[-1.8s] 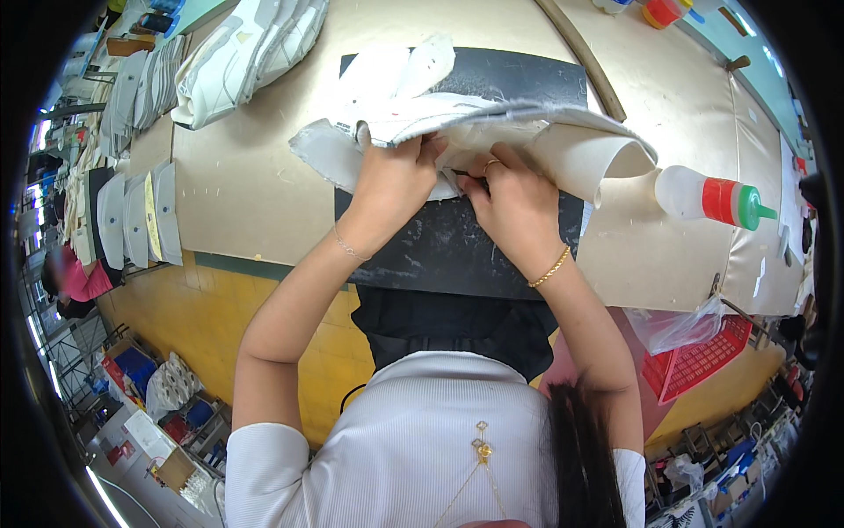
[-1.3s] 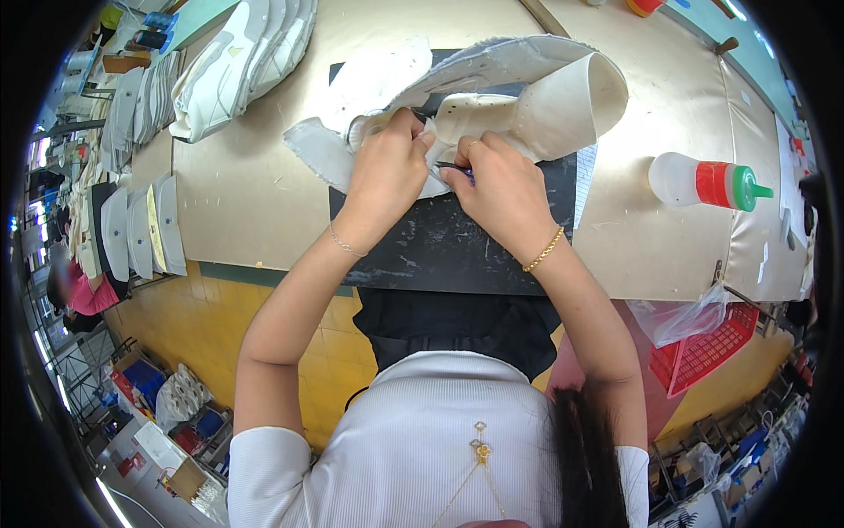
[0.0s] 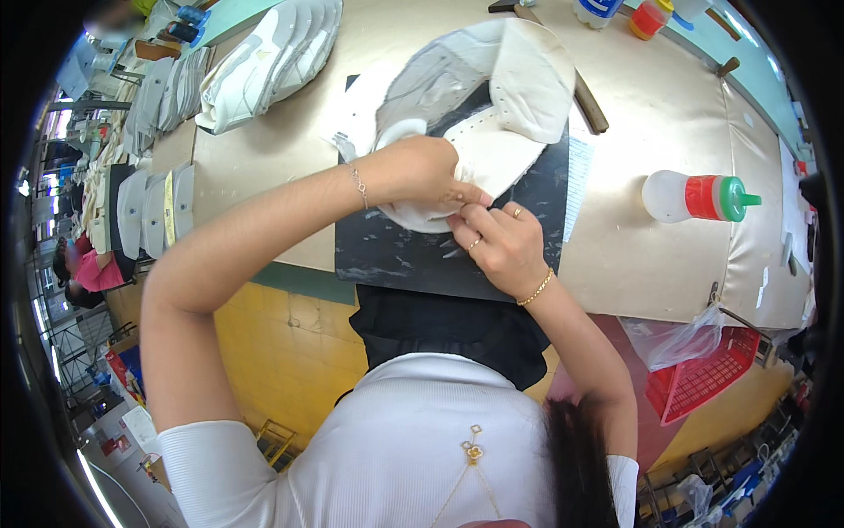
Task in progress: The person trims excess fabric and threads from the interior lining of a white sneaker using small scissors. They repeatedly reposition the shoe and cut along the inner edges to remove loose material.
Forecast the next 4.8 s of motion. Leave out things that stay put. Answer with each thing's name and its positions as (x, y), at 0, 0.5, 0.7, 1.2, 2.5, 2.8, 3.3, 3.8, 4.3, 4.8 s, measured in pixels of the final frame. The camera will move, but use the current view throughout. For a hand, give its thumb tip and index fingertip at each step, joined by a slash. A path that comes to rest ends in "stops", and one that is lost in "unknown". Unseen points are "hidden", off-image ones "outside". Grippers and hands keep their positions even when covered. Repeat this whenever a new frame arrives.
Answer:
white and grey sneaker upper: (468, 121) (445, 158) (435, 166) (400, 186) (411, 185) (411, 184) (410, 185) (402, 186) (399, 190) (396, 196)
small black scissors: (450, 253) (452, 294) (442, 308) (468, 312) (486, 231) (482, 229) (472, 230) (462, 230) (459, 227) (459, 224)
left hand: (466, 200)/(427, 189) (435, 230)/(430, 226) (450, 240)/(424, 246) (440, 258)/(429, 236) (465, 227)/(463, 204) (465, 227)/(460, 209) (469, 231)/(474, 222) (441, 225)/(419, 222) (438, 228)/(422, 229) (428, 231)/(438, 221)
right hand: (465, 227)/(463, 224) (454, 274)/(461, 275) (447, 287)/(451, 284) (468, 291)/(473, 289) (494, 239)/(495, 227) (503, 240)/(496, 226) (490, 237)/(489, 233) (479, 240)/(475, 227) (475, 240)/(472, 223) (473, 236)/(474, 222)

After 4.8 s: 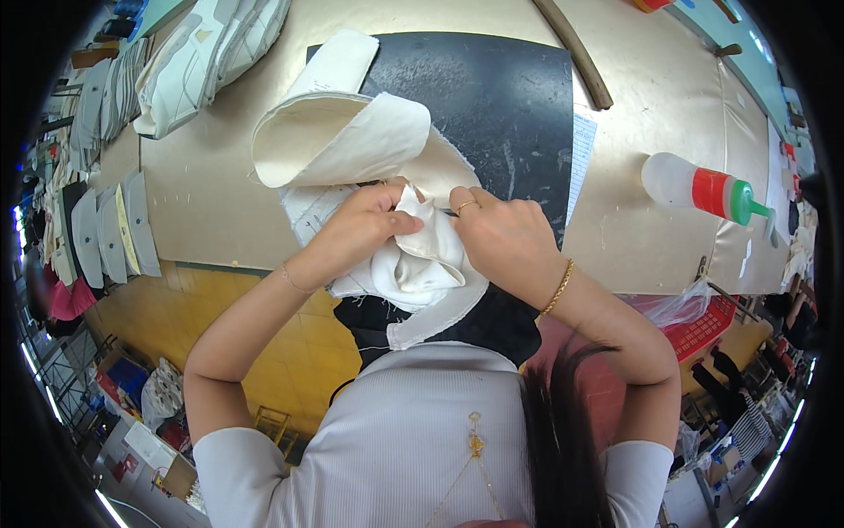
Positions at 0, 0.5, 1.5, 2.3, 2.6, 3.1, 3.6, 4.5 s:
white and grey sneaker upper: (376, 185) (378, 181) (382, 160) (380, 157) (380, 158) (377, 164) stops
small black scissors: (450, 211) (446, 209) (457, 202) (439, 204) (440, 205) (439, 200) (426, 199) (430, 191)
left hand: (417, 223)/(426, 209) (418, 225)/(428, 211) (411, 213)/(419, 191) (427, 206)/(413, 209) (427, 206)/(415, 210) (408, 206)/(400, 212) (407, 207)/(409, 213) (389, 211)/(391, 202)
right hand: (466, 224)/(466, 209) (465, 223)/(463, 206) (456, 211)/(469, 199) (460, 220)/(453, 196) (449, 218)/(455, 204) (459, 214)/(451, 195) (433, 210)/(442, 195) (435, 202)/(445, 191)

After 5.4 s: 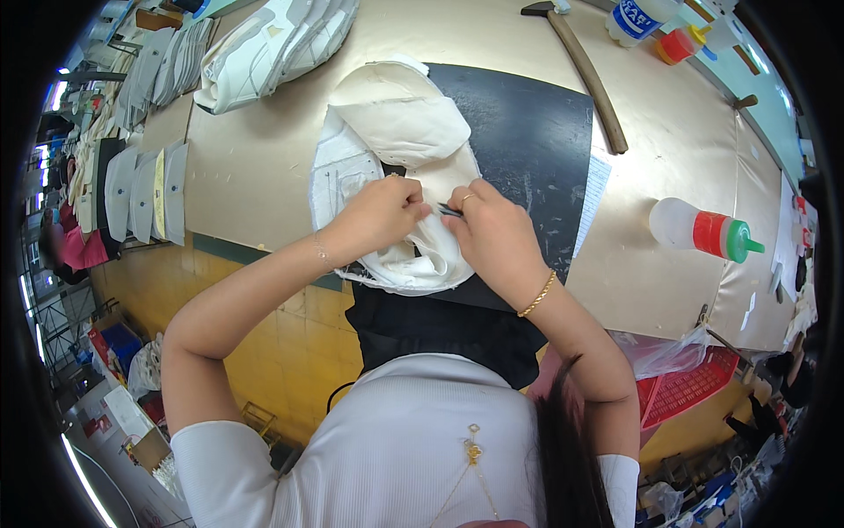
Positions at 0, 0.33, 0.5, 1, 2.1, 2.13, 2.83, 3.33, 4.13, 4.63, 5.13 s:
white and grey sneaker upper: (396, 165) (395, 168) (397, 168) (393, 171) (387, 178) (387, 178) (382, 177) (385, 191) (393, 190) (388, 201) (390, 194)
small black scissors: (451, 211) (434, 210) (434, 212) (424, 210) (418, 214) (417, 214) (416, 213) (418, 217) (441, 207) hidden hidden
left hand: (429, 210)/(408, 212) (419, 208)/(409, 219) (418, 208)/(409, 220) (414, 208)/(405, 221) (399, 216)/(390, 229) (398, 216)/(389, 230) (406, 229)/(400, 232) (409, 245)/(404, 244) (422, 257)/(417, 249) (405, 260)/(399, 258) (421, 231)/(403, 245)
right hand: (450, 217)/(459, 207) (446, 217)/(446, 211) (437, 222)/(442, 211) (431, 215)/(437, 210) (422, 224)/(428, 215) (422, 224)/(429, 216) (424, 222)/(430, 210) (426, 228)/(432, 220) (431, 218)/(441, 200) (443, 218)/(458, 207) (451, 222)/(464, 213)

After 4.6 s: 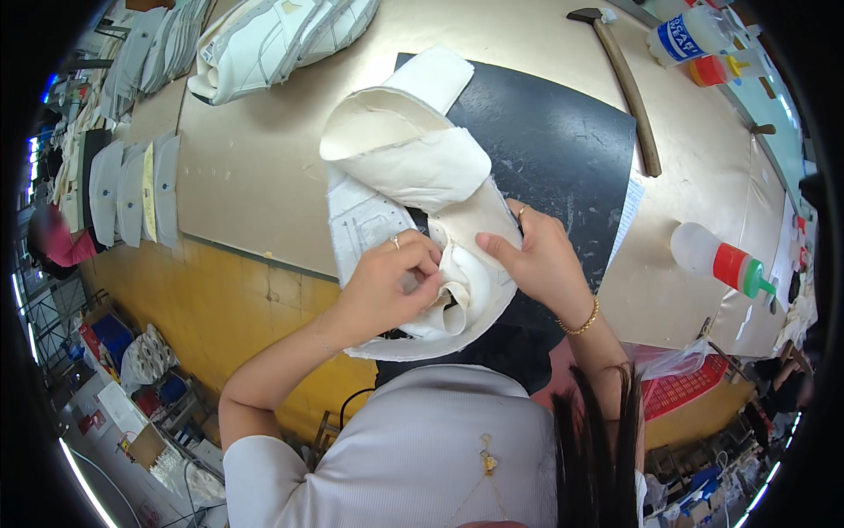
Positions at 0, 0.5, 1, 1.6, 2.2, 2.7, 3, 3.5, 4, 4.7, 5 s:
white and grey sneaker upper: (419, 214) (426, 209) (452, 196) (495, 210) (534, 286) (519, 279) (524, 280) (519, 304) (522, 277) (669, 166) (630, 157)
left hand: (437, 279)/(431, 277) (458, 251)/(435, 262) (445, 249)/(423, 261) (499, 274)/(454, 269) (521, 344)/(473, 337) (537, 358)/(509, 348) (532, 378)/(521, 355) (522, 429)/(498, 410) (524, 365)/(525, 338) (565, 320)/(577, 260) (581, 280)/(570, 230)
right hand: (481, 237)/(493, 222) (495, 245)/(505, 233) (509, 237)/(512, 215) (530, 276)/(524, 242) (592, 348)/(573, 268) (595, 318)/(573, 255) (598, 329)/(579, 263) (595, 359)/(554, 310) (593, 322)/(561, 275) (694, 242)/(692, 194) (671, 261)/(642, 226)

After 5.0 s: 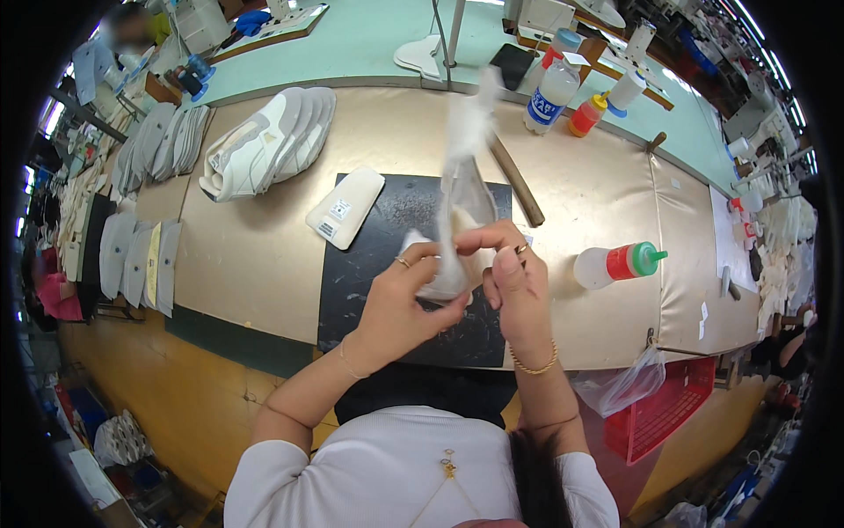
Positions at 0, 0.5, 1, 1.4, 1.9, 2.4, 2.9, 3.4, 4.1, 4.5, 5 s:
white and grey sneaker upper: (459, 205) (406, 250) (411, 233) (416, 251) (416, 222) (431, 236) (428, 225) (409, 208) (394, 199) (386, 197) (331, 254)
small black scissors: hidden (494, 276) (542, 240) (501, 237) (552, 262) (526, 242) (552, 262) (531, 274) (505, 288) hidden hidden
left hand: (464, 303)/(445, 269) (386, 295)/(391, 234) (409, 293)/(412, 212) (401, 322)/(411, 236) (433, 271)/(406, 198) (420, 263)/(435, 214) (465, 256)/(446, 206) (394, 214)/(409, 195) (402, 232)/(383, 178) (347, 204)/(361, 170) (334, 273)/(269, 223)
right hand: (484, 250)/(470, 241) (467, 286)/(471, 261) (492, 242)/(501, 218) (454, 268)/(455, 256) (494, 248)/(509, 244) (477, 225)/(493, 221) (486, 236)/(508, 235) (403, 301)/(389, 262) (486, 269)/(489, 261) (424, 300)/(413, 283) (392, 336)/(365, 312)

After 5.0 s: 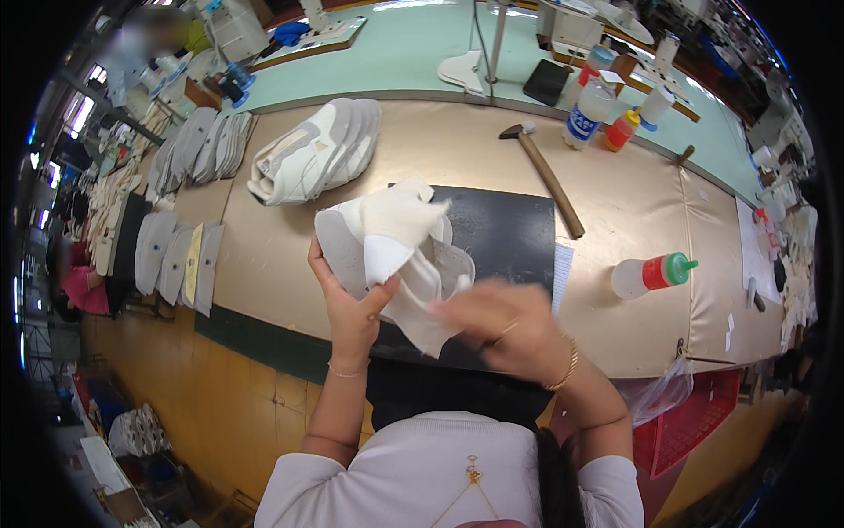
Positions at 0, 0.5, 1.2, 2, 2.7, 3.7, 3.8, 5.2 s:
white and grey sneaker upper: (393, 257) (381, 297) (423, 303) (420, 236) (460, 282) (477, 263) (475, 256) (505, 292)
small black scissors: hidden hidden (489, 188) (511, 315) (521, 334) hidden hidden (566, 298)
left hand: (397, 275)/(330, 226) (362, 324)/(349, 247) (409, 291)/(411, 237) (368, 189)/(359, 160) (450, 338)/(470, 314) (423, 306)/(437, 291) (432, 318)/(445, 291) (501, 315)/(507, 296)
right hand: (451, 336)/(431, 312) (423, 252)/(419, 250) (459, 191)/(470, 194) (474, 312)/(494, 310) (477, 338)/(487, 323) (489, 357)/(482, 349) (502, 347)/(490, 334) (524, 305)/(533, 291)

